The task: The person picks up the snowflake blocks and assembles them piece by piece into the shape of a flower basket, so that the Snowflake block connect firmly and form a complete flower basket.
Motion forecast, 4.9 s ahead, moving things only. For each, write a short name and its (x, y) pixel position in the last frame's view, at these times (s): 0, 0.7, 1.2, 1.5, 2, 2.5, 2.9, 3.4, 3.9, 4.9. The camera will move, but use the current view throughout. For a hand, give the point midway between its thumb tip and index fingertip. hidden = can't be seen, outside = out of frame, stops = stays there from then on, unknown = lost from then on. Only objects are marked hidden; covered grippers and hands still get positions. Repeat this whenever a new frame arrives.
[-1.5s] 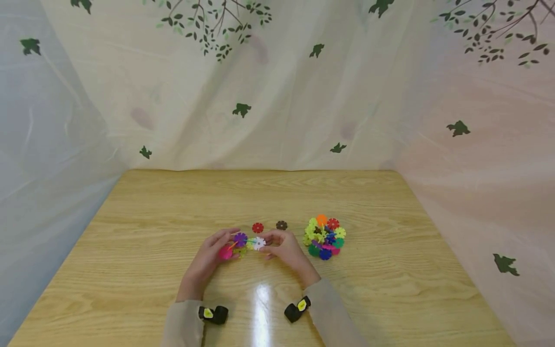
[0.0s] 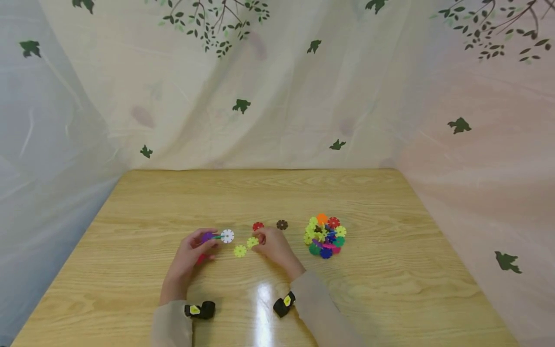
pink, purple and white snowflake block chain: (209, 237) (221, 239) (229, 241) (231, 243) (229, 242) (231, 241) (235, 230) (245, 217) (243, 218) (227, 210)
yellow snowflake block: (252, 242) (252, 241) (255, 239) (256, 239) (255, 240) (255, 238) (261, 231) (270, 223) (268, 222) (251, 213)
left hand: (218, 236) (230, 239) (239, 239) (242, 241) (242, 240) (244, 237) (239, 232) (236, 236) (233, 232) (218, 224)
right hand: (253, 242) (255, 240) (257, 241) (257, 241) (257, 242) (258, 240) (263, 233) (271, 225) (269, 223) (257, 234)

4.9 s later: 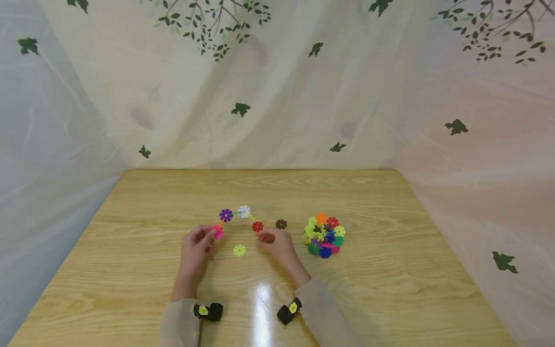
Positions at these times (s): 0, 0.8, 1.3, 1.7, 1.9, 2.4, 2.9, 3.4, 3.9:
yellow snowflake block: (239, 251) (244, 248) (250, 241) (258, 233) stops
right hand: (257, 238) (243, 248) (252, 241) (260, 231) stops

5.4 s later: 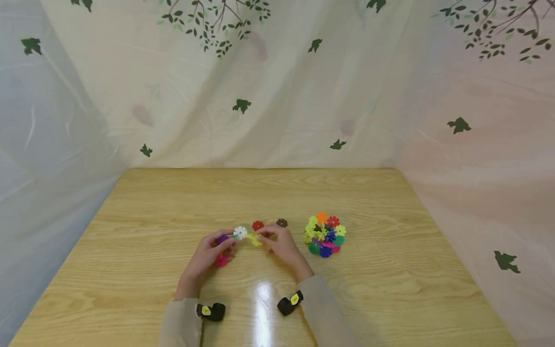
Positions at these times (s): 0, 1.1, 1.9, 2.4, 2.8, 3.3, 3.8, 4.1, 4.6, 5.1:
pink, purple and white snowflake block chain: (223, 240) (219, 248) (221, 255) (222, 255) (224, 254) (225, 254) (230, 249) (231, 234) stops
yellow snowflake block: (250, 236) (244, 242) (244, 243) (244, 244) (245, 244) (245, 242) (250, 233) (254, 225) stops
yellow snowflake block: (257, 240) (252, 245) (252, 243) (253, 245) (253, 245) (254, 242) (260, 235) (263, 229) (267, 226) (265, 225)
left hand: (235, 237) (241, 243) (242, 246) (243, 247) (244, 247) (244, 243) (237, 233) stops
right hand: (257, 237) (251, 241) (256, 239) (257, 243) (257, 242) (258, 237) (265, 229) (268, 226) stops

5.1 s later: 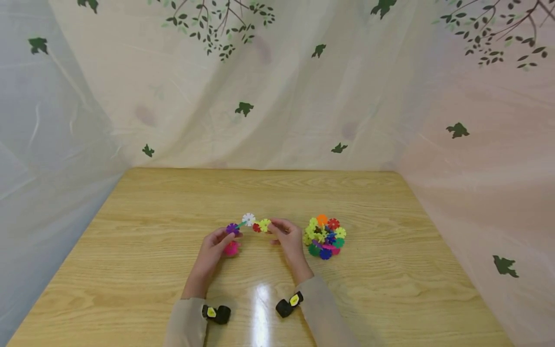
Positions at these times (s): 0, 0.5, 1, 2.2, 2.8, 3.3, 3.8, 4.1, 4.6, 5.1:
pink, purple and white snowflake block chain: (233, 229) (234, 230) (237, 233) (226, 254) (220, 257) (221, 258) (222, 259) (224, 259) stops
yellow snowflake block: (257, 222) (259, 221) (259, 221) (242, 238) stops
yellow snowflake block: (265, 225) (267, 223) (268, 223) (252, 237) (245, 237) (244, 237) (244, 237) (244, 236) stops
red snowflake block: (257, 227) (257, 227) (257, 227) (257, 227) (258, 226) (259, 232) (255, 242) stops
right hand: (270, 222) (272, 220) (273, 219) (258, 234) (262, 224) (262, 230) (258, 242) (258, 243) (259, 244) (260, 239)

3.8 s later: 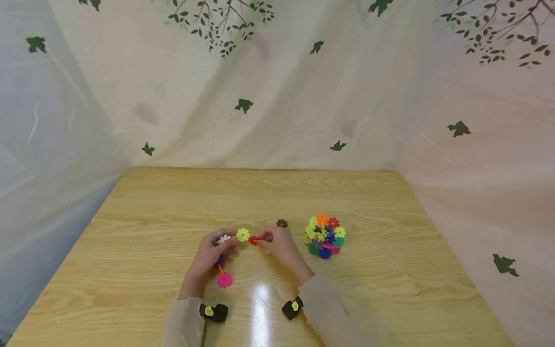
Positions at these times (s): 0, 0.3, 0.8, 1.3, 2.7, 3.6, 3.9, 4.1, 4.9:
pink, purple and white snowflake block chain: (221, 257) (222, 258) (226, 260) (225, 259) (224, 259) (227, 260) (229, 260) (230, 259) (229, 246)
yellow snowflake block: (234, 237) (234, 236) (238, 237) (238, 237) (236, 236) (240, 237) (243, 235) (243, 234) (251, 228)
yellow snowflake block: (243, 235) (243, 234) (247, 235) (247, 236) (245, 234) (249, 235) (252, 234) (253, 232) (261, 227)
red snowflake block: (254, 240) (254, 238) (257, 239) (256, 240) (254, 238) (257, 240) (259, 240) (259, 239) (267, 234)
brown snowflake block: (282, 224) (282, 224) (282, 224) (282, 224) (268, 240) (264, 244) (265, 245) (265, 245) (273, 242)
left hand: (238, 235) (239, 234) (243, 235) (243, 235) (241, 233) (246, 235) (249, 233) (250, 232) (236, 218)
right hand: (258, 241) (257, 242) (258, 243) (259, 238) (273, 239) (268, 246) (269, 247) (269, 248) (279, 244)

